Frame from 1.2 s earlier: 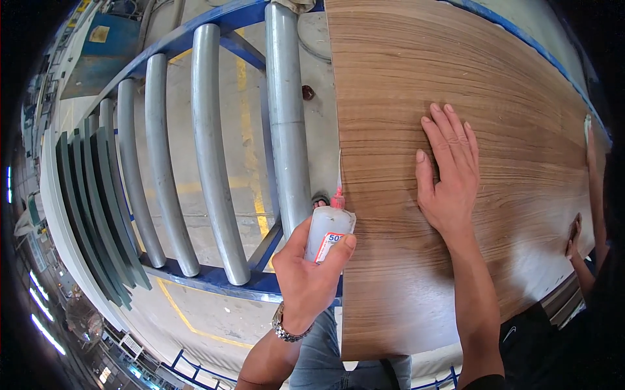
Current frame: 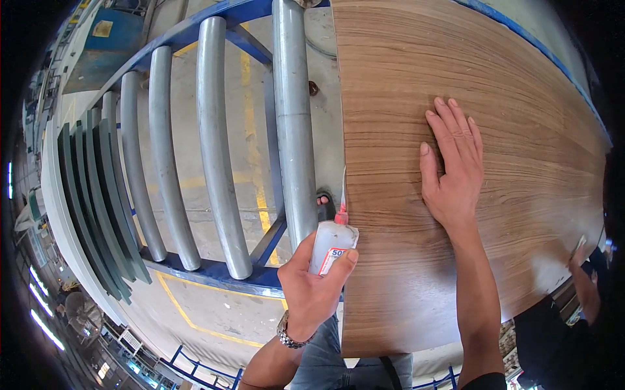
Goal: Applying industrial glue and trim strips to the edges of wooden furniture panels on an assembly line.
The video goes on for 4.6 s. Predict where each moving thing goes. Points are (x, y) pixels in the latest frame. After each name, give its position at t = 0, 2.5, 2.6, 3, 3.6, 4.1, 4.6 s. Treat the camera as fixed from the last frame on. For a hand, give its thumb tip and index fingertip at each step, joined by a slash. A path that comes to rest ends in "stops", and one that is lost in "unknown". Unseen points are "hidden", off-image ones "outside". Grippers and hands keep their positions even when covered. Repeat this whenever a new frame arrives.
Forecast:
white glue bottle with red nozzle: (333, 250) (352, 297) (350, 298) (348, 307) (426, 277) (493, 228) (491, 224)
left hand: (354, 252)/(335, 230) (365, 299)/(350, 279) (364, 301)/(350, 281) (360, 309)/(344, 289) (433, 287)/(421, 249) (481, 259)/(476, 223) (439, 309)/(433, 290)

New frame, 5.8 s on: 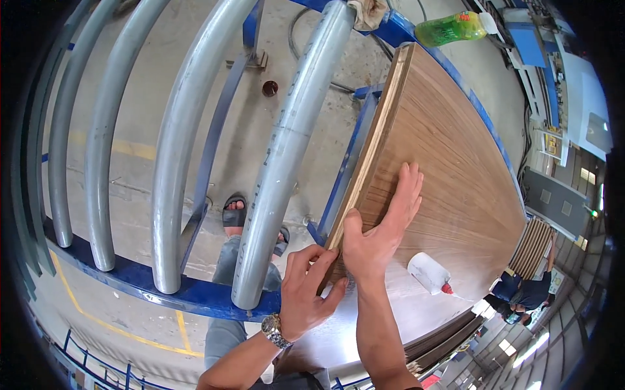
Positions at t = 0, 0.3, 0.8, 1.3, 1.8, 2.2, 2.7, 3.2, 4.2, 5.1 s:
left hand: (341, 283)/(333, 252) (340, 282)/(333, 252) (341, 281)/(336, 252) (342, 281)/(335, 253) (343, 279)/(335, 257) (331, 276)/(323, 256) (314, 265)/(316, 251) (300, 270)/(314, 258) (322, 265)/(329, 250) (333, 266)/(339, 247)
right hand: (360, 213)/(407, 165) (357, 213)/(404, 166) (363, 205)/(407, 163) (360, 223)/(392, 172) (334, 237)/(349, 228) (333, 238)/(349, 233) (328, 247)/(344, 243) (323, 218)/(343, 220) (328, 224)/(319, 214) (350, 224)/(337, 228)

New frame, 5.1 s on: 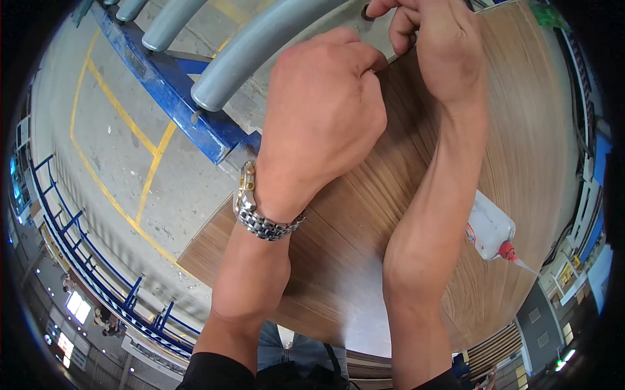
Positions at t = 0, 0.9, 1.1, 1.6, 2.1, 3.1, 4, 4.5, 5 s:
white glue bottle with red nozzle: (488, 226) (488, 226) (488, 226) (488, 226) (488, 226) (488, 226) (488, 226) (487, 224) (212, 201)
left hand: (351, 69)/(373, 62) (340, 87)/(361, 77) (342, 91)/(365, 77) (339, 84)/(365, 71) (339, 85)/(364, 71) (327, 77)/(346, 61) (419, 252)/(445, 172) (478, 241)/(504, 190) (250, 237)/(225, 151)
right hand: outside/(386, 19) outside/(366, 37) outside (483, 10)/(470, 24) (466, 9)/(465, 12) (478, 14)/(471, 13) (414, 289)/(416, 273) unknown

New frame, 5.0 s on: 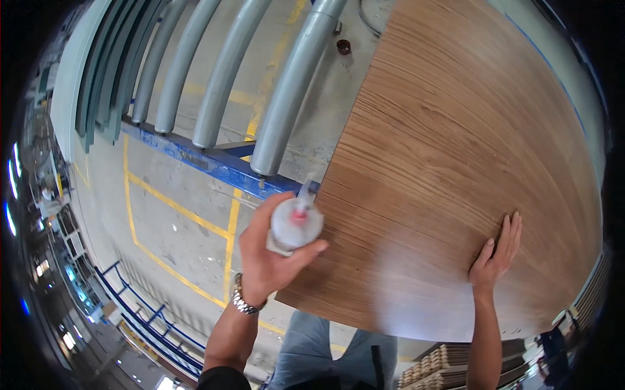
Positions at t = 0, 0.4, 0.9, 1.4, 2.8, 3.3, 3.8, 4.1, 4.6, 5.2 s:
white glue bottle with red nozzle: (295, 225) (290, 218) (292, 203) (292, 198) (303, 186) (304, 186) (304, 186) (304, 188) (303, 191) (298, 203)
left hand: (330, 248)/(293, 193) (306, 230)/(286, 195) (311, 215)/(291, 182) (308, 202)/(299, 183) (321, 184)/(310, 174) (321, 185)/(311, 174) (321, 187)/(310, 176) (321, 188)/(310, 177) (319, 191)/(308, 181) (313, 205)/(303, 190)

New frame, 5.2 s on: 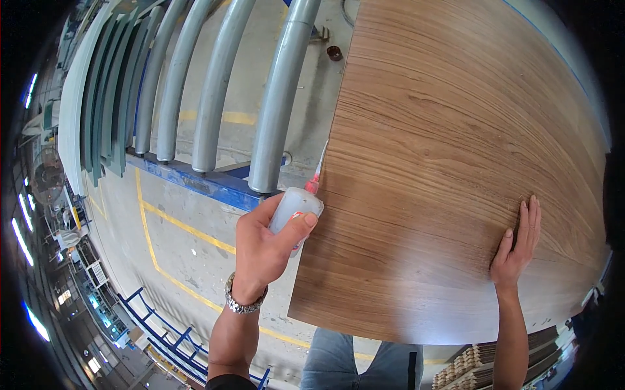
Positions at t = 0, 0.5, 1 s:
white glue bottle with red nozzle: (295, 217) (293, 229) (290, 242)
left hand: (310, 217)/(302, 203) (308, 229)/(300, 216) (306, 244)/(298, 225)

